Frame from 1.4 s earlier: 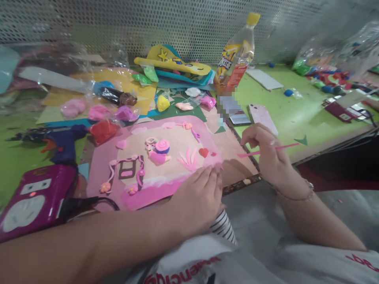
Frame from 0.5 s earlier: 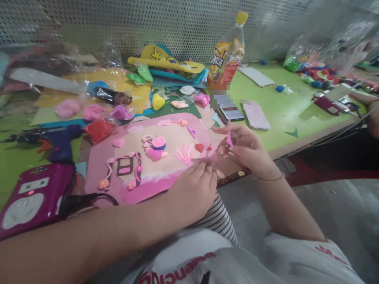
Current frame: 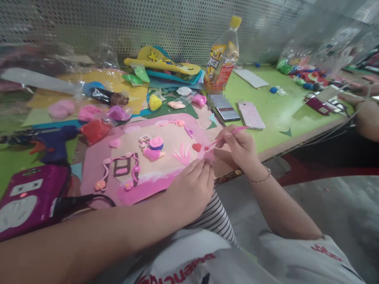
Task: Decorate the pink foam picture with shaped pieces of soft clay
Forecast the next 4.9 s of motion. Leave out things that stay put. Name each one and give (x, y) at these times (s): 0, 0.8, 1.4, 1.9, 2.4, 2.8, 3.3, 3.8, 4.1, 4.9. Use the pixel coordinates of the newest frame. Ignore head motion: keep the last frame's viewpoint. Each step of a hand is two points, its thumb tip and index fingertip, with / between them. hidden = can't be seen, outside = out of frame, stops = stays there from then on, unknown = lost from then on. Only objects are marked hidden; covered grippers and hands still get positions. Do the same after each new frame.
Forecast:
pink plastic sculpting tool: (227, 136) (225, 132) (219, 139) (222, 140) (220, 143) (223, 147) (221, 149) (221, 143) (221, 145) (222, 146)
small red clay piece: (207, 148) (207, 148) (202, 147) (202, 146) (201, 145) (202, 145) (198, 150) (200, 148) stops
right hand: (224, 131)/(218, 142) (225, 120)/(223, 133) (216, 138)/(211, 142) (217, 140)/(210, 145) (216, 143)/(207, 146) (219, 147)/(209, 150) (216, 150)/(207, 155) (218, 145)/(210, 150) (218, 147)/(208, 151) (216, 144)/(209, 151)

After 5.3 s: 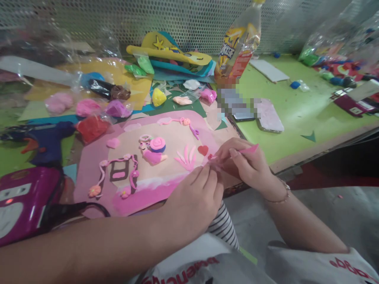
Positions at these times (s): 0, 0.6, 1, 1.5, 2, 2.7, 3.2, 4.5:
pink plastic sculpting tool: (236, 154) (277, 172) (315, 119) (229, 161) (222, 159) (220, 167) (220, 172) (219, 166)
small red clay piece: (210, 157) (225, 180) hidden hidden hidden hidden hidden hidden
left hand: (219, 202)/(217, 180) (227, 181)/(226, 175) (224, 186)/(219, 199) (205, 179)/(207, 177) (204, 174)/(207, 173) (202, 178)/(206, 176) (204, 174)/(206, 173) (201, 170)/(202, 173)
right hand: (229, 150)/(223, 163) (275, 168)/(264, 189) (293, 125)/(287, 157) (225, 155)/(218, 154) (220, 152)/(218, 152) (218, 157)/(218, 160) (218, 161)/(216, 164) (221, 162)/(202, 151)

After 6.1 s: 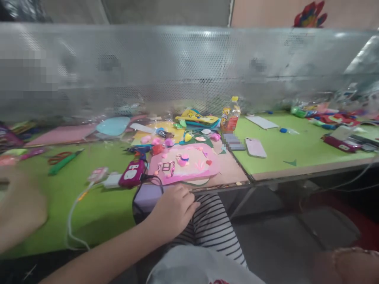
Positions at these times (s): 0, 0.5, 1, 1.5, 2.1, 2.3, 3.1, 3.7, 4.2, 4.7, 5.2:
pink plastic sculpting tool: hidden (220, 250) (226, 238) (237, 226) (224, 225) (218, 242) (216, 265) (229, 246) hidden hidden hidden
bag of red clay: (158, 148) (158, 148) (162, 148) (167, 148) (195, 216) (195, 229) (200, 256) (174, 195) (160, 149) stops
bag of black clay: (161, 133) (161, 133) (161, 133) (161, 133) (161, 133) (161, 133) (161, 133) (161, 133) (161, 133) (162, 133) (186, 140)
left hand: (196, 201)/(190, 210) (215, 244)/(219, 251) unknown

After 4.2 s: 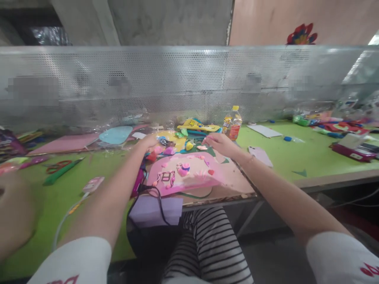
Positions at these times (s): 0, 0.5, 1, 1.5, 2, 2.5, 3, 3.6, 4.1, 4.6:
pink plastic sculpting tool: hidden hidden hidden (218, 135) (217, 135) (206, 144) (204, 147) (205, 147) stops
bag of red clay: (152, 157) (152, 157) (152, 157) (163, 161) (173, 151) (180, 143) stops
bag of black clay: (162, 141) (163, 141) (188, 148) (208, 140) (207, 142) (196, 151) (190, 154) stops
left hand: (164, 141)/(162, 139) (163, 136)/(160, 134) (185, 139)/(185, 140) (169, 161)/(167, 155) unknown
right hand: (205, 138)/(203, 145) (213, 139)/(214, 145) (201, 145)/(199, 141) (208, 137)/(212, 141) (207, 139)/(208, 136) (198, 146)/(196, 140) (197, 148)/(196, 148) (198, 149)/(199, 152) (199, 149)/(196, 152) (195, 155)/(197, 157)

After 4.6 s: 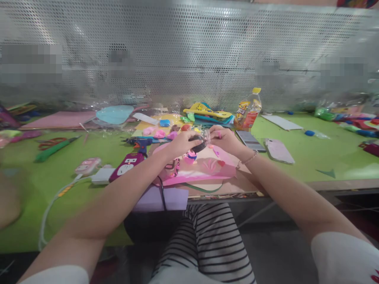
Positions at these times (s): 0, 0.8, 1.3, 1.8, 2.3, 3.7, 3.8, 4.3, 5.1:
pink plastic sculpting tool: (217, 137) (218, 138) (217, 141) (216, 138) (213, 141) hidden hidden (230, 124) (225, 125)
bag of black clay: (198, 142) (197, 138) (197, 139) (198, 140) (200, 142) (201, 149) (202, 147) (167, 121) hidden
left hand: (201, 141)/(203, 141) (203, 145)/(200, 142) (204, 146)/(201, 143) (203, 145)/(200, 143) (203, 150)/(199, 150) (208, 155)/(200, 155) (208, 154)/(201, 154) (168, 128)/(169, 121) (169, 140)/(170, 138)
right hand: (205, 142)/(207, 144) (206, 140)/(210, 147) (204, 142)/(208, 148) (206, 140)/(208, 145) (204, 144)/(204, 147) (208, 146)/(211, 151) (206, 146)/(210, 151) (215, 128)/(218, 132) (212, 133)/(217, 133)

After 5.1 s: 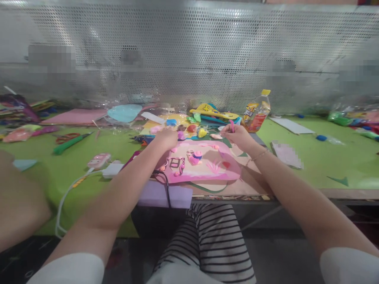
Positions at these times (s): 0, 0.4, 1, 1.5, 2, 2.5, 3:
pink plastic sculpting tool: (232, 126) (232, 126) (232, 126) (232, 127) (204, 147) hidden hidden
small strand of black clay: hidden hidden hidden hidden (195, 146) (188, 161) (181, 169)
right hand: (218, 134)/(223, 135) (220, 129)/(227, 139) (218, 133)/(222, 137) (219, 129)/(222, 139) (199, 144)/(195, 147) (206, 155)/(198, 148) (236, 165)/(240, 170)

